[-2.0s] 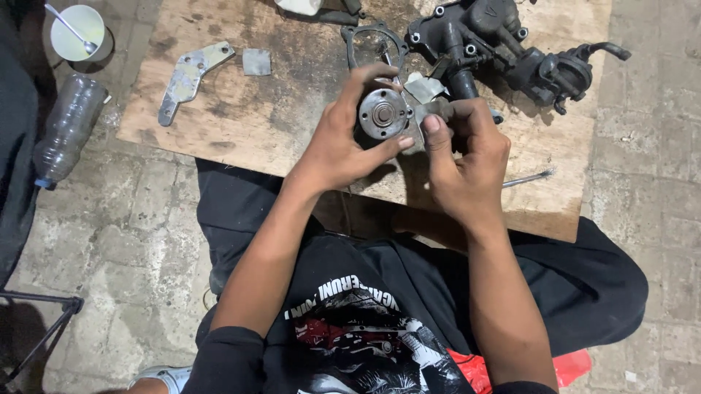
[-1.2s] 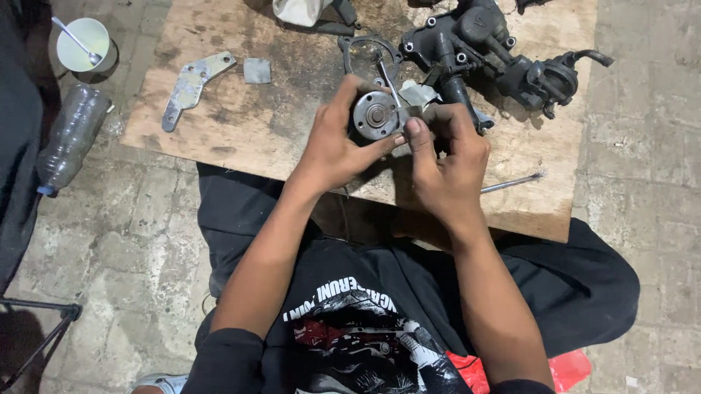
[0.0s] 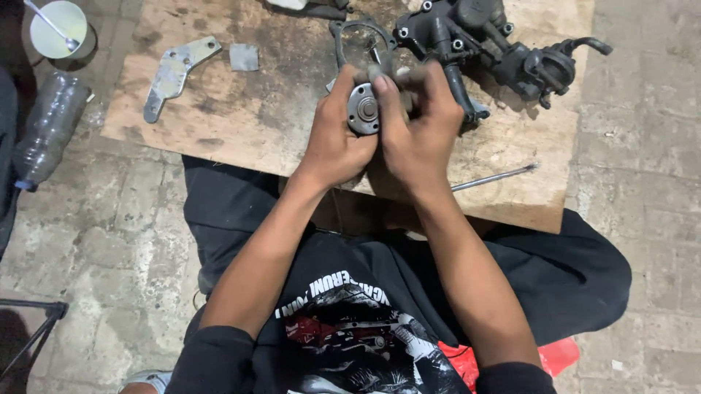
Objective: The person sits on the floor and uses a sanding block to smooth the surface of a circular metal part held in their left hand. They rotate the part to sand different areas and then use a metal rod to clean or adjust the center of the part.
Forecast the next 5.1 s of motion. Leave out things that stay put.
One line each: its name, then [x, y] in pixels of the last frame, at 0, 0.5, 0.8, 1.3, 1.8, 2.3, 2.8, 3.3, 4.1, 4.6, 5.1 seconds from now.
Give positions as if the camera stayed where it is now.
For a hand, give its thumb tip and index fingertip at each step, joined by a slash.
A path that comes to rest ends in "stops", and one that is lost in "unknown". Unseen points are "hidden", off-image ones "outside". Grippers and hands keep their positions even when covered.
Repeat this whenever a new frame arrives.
folded gray sandpaper: [383, 74] [385, 63] [391, 87] [385, 61] [386, 55] [390, 85] [387, 94] [391, 105] [382, 60] [381, 54] [373, 57]
right hand: [380, 80]/[391, 90] [381, 65]/[396, 77] [384, 95]/[397, 103] [383, 68]/[393, 79] [379, 57]/[383, 69] [379, 84]/[387, 95] [383, 101]/[391, 112] [382, 110]/[391, 123] [377, 67]/[385, 88] [378, 64]/[384, 83] [364, 61]/[366, 76]

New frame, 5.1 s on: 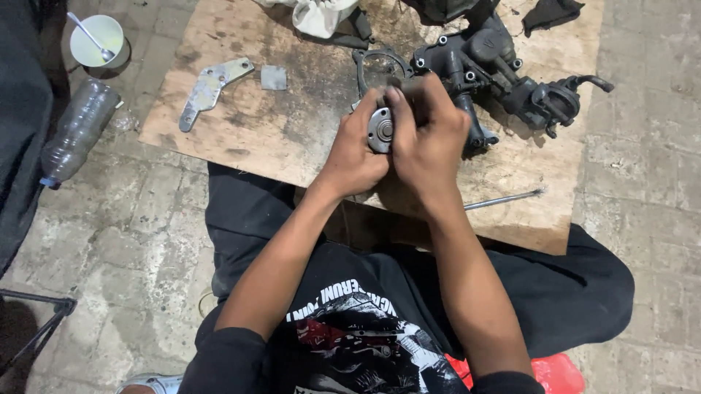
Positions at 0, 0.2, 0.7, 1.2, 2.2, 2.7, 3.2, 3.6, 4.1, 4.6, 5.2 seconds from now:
metal water pump with round hub: [384, 130] [383, 129] [389, 128] [388, 128] [387, 124] [399, 125] [399, 126] [405, 126] [411, 131] [395, 127] [392, 125]
folded gray sandpaper: [399, 85] [409, 128] [433, 93] [430, 119] [437, 121] [438, 121] [427, 119] [425, 113] [424, 100] [454, 108] [414, 105]
left hand: [400, 147]/[400, 116] [401, 143]/[400, 116] [403, 142]/[399, 115] [408, 152]/[402, 116] [394, 150]/[400, 104] [407, 150]/[412, 112] [405, 149]/[412, 114] [408, 152]/[410, 85] [410, 155]/[412, 90] [404, 150]/[406, 116] [401, 152]/[406, 108]
right hand: [390, 88]/[391, 101] [401, 128]/[404, 143] [430, 94]/[436, 96] [438, 115]/[435, 114] [443, 124]/[442, 94] [439, 117]/[457, 101] [426, 119]/[423, 117] [429, 120]/[418, 105] [431, 117]/[424, 99] [454, 107]/[447, 113] [409, 111]/[412, 109]

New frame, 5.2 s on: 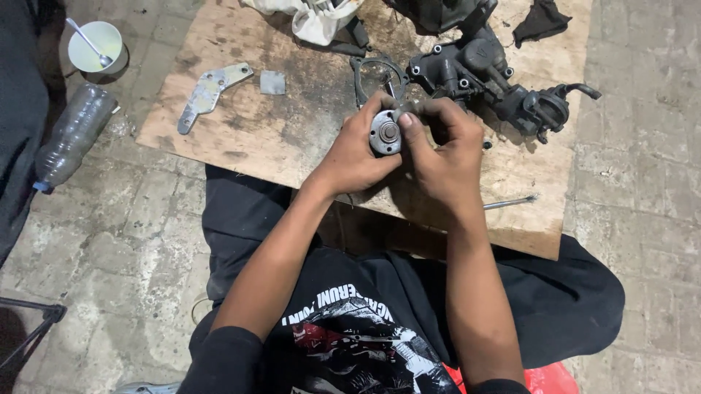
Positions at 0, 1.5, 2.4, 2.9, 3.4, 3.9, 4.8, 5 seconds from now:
folded gray sandpaper: [410, 112] [414, 113] [407, 98] [416, 124] [414, 120] [415, 102] [415, 98] [413, 106]
left hand: [396, 158]/[401, 115] [391, 148]/[397, 106] [390, 148]/[394, 101] [394, 152]/[397, 104] [392, 152]/[393, 105] [394, 152]/[397, 109] [400, 150]/[393, 105] [396, 148]/[391, 104]
right hand: [405, 117]/[408, 116] [414, 116]/[415, 121] [405, 102]/[413, 109] [408, 129]/[413, 136] [411, 127]/[414, 132] [412, 103]/[417, 108] [412, 102]/[416, 114] [407, 112]/[414, 125]

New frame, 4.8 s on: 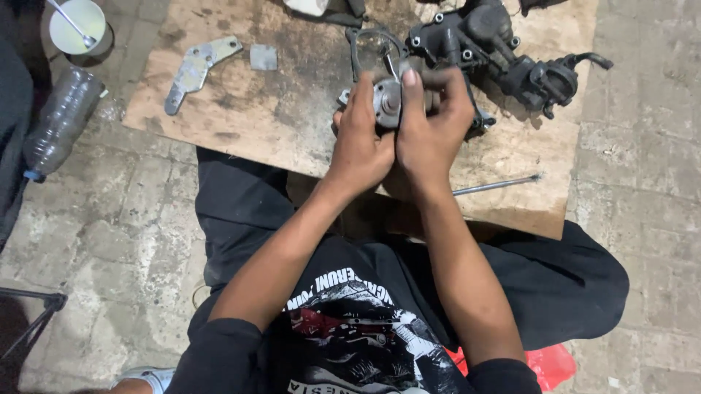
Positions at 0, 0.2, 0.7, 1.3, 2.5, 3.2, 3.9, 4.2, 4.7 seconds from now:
folded gray sandpaper: [412, 71] [410, 80] [406, 91] [408, 99] [410, 93] [398, 64] [413, 98] [403, 71] [398, 66]
left hand: [396, 129]/[389, 80] [393, 127]/[387, 79] [394, 128]/[393, 87] [386, 128]/[387, 83] [396, 129]/[399, 92] [395, 124]/[401, 80] [399, 124]/[399, 92] [402, 119]/[399, 96] [398, 127]/[407, 81]
right hand: [409, 76]/[413, 90] [404, 87]/[412, 101] [403, 98]/[412, 106] [403, 103]/[418, 112] [400, 102]/[408, 103] [389, 68]/[397, 76] [402, 106]/[413, 116] [397, 82]/[407, 89] [394, 73]/[400, 88]

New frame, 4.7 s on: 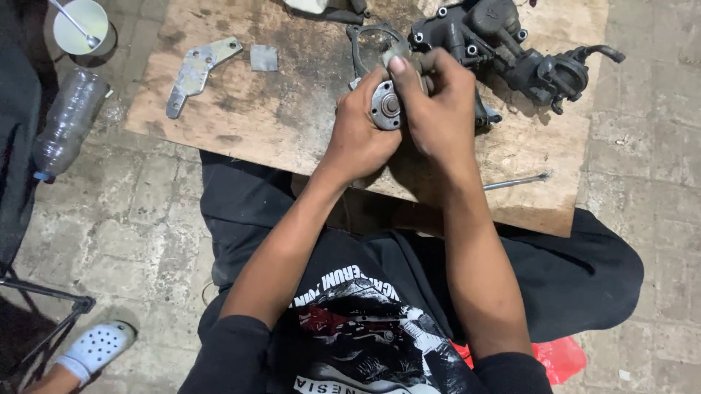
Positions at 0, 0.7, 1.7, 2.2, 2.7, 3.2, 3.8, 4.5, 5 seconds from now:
folded gray sandpaper: [400, 57] [412, 87] [419, 91] [418, 92] [416, 80] [417, 66] [414, 72] [447, 116] [444, 102]
left hand: [400, 120]/[409, 73] [400, 121]/[403, 90] [412, 114]/[411, 94] [412, 118]/[412, 99] [419, 114]/[412, 97] [415, 121]/[411, 98] [418, 121]/[411, 100] [409, 125]/[411, 100] [416, 125]/[409, 93]
right hand: [396, 64]/[402, 79] [406, 94]/[413, 114] [408, 92]/[414, 113] [404, 92]/[410, 108] [406, 83]/[412, 101] [409, 71]/[412, 88] [408, 80]/[409, 92] [452, 120]/[455, 127] [453, 105]/[449, 113]

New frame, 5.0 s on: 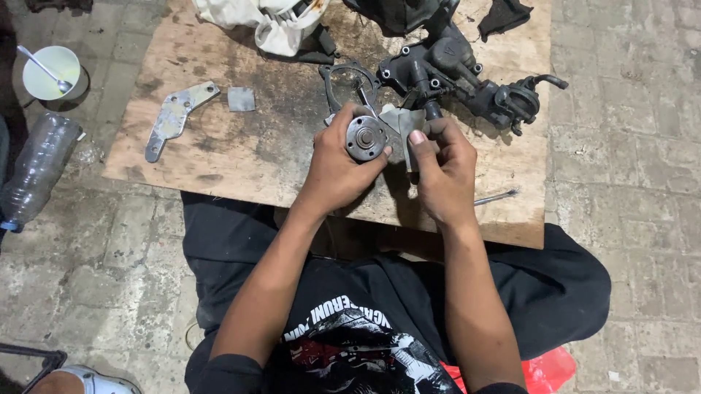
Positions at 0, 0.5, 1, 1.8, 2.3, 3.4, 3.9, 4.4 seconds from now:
folded gray sandpaper: [411, 131] [408, 132] [402, 135] [393, 141] [385, 140] [381, 133] [380, 122] [377, 120]
left hand: [386, 154]/[377, 126] [381, 147]/[372, 119] [383, 149]/[377, 126] [372, 149]/[375, 119] [377, 153]/[375, 113] [357, 170]/[368, 128] [358, 165]/[373, 126] [354, 170]/[372, 130]
right hand: [418, 133]/[416, 140] [414, 134]/[412, 139] [407, 136]/[406, 144] [396, 141]/[395, 138] [387, 141]/[394, 138] [367, 131]/[383, 139] [376, 119]/[389, 128] [366, 115]/[380, 126]

